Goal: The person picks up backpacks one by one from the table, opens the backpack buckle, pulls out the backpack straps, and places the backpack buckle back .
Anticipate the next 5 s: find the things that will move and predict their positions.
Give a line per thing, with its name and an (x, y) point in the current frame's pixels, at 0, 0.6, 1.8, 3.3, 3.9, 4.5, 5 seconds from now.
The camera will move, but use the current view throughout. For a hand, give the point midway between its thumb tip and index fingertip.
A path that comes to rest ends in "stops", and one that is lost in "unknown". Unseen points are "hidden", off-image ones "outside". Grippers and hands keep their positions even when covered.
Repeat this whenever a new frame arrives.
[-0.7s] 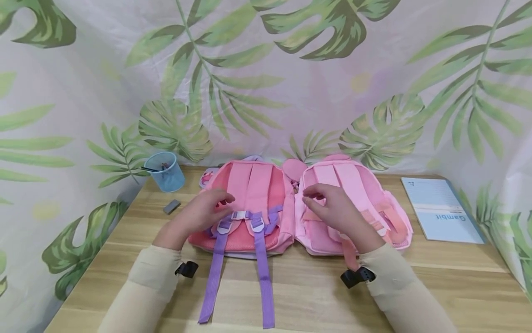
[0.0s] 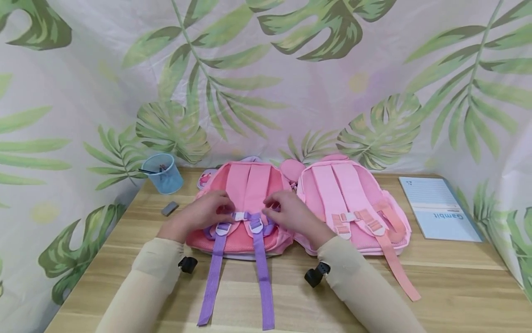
purple backpack chest strap with white buckle: (239, 216) (238, 216) (240, 216) (238, 215) (236, 214) (231, 206) (228, 201)
left hand: (226, 216) (227, 218) (228, 218) (227, 217) (226, 217) (217, 206) (214, 202)
right hand: (255, 207) (235, 215) (236, 218) (245, 216) (245, 213) (236, 209) (226, 210)

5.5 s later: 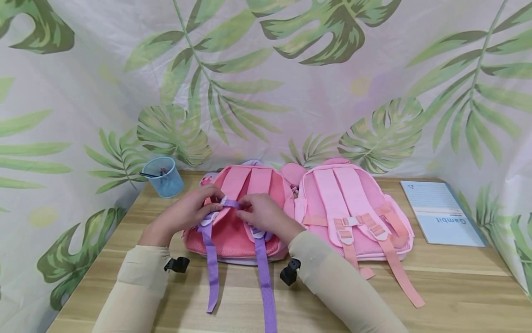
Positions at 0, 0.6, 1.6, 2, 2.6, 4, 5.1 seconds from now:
right hand: (228, 210) (229, 199) (226, 200) (223, 199) stops

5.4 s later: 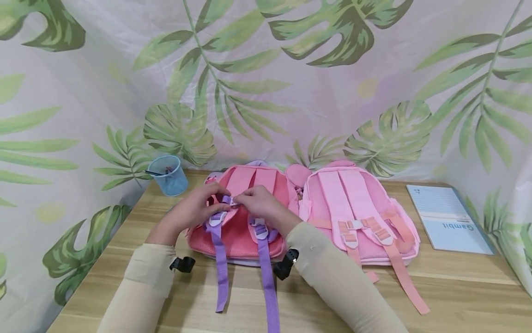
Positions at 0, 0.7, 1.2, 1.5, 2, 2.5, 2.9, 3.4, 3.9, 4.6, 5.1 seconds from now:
right hand: (224, 200) (224, 199) (225, 196) (229, 199) (235, 202) (230, 201) (238, 205) (234, 205) (234, 201) (231, 204) (231, 196)

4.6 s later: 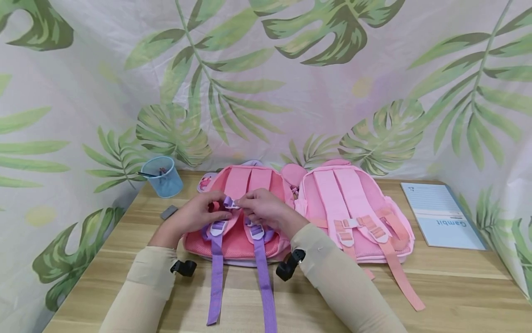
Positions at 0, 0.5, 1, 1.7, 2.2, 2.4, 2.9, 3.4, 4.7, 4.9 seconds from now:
left hand: (222, 211) (221, 213) (220, 203) (216, 198) (216, 197) (218, 199) (218, 198) (218, 199) (222, 215) (223, 217)

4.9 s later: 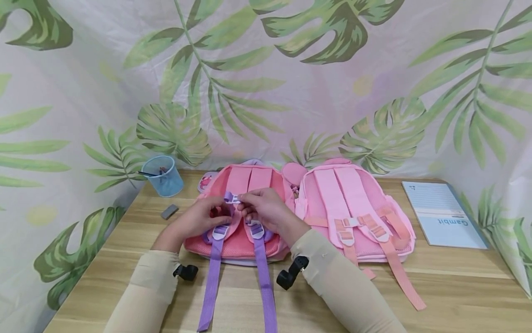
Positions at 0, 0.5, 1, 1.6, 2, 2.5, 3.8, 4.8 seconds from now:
left hand: (223, 216) (225, 220) (224, 211) (221, 197) (221, 197) (224, 200) (225, 219) (226, 220)

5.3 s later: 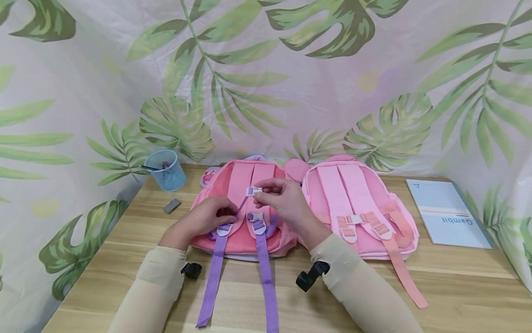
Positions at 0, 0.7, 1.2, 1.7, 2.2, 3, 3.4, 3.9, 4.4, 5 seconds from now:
purple backpack chest strap with white buckle: (246, 200) (259, 208) (259, 213) (261, 216) (266, 219) (269, 217) (274, 218) stops
left hand: (228, 216) (228, 215) (228, 216) (228, 216) (229, 215) (230, 209) (236, 204) (248, 206) (260, 208) (278, 210)
right hand: (245, 191) (267, 201) (275, 207) (277, 212) (277, 215) (285, 210) (298, 213) (310, 213) (324, 213) (338, 210)

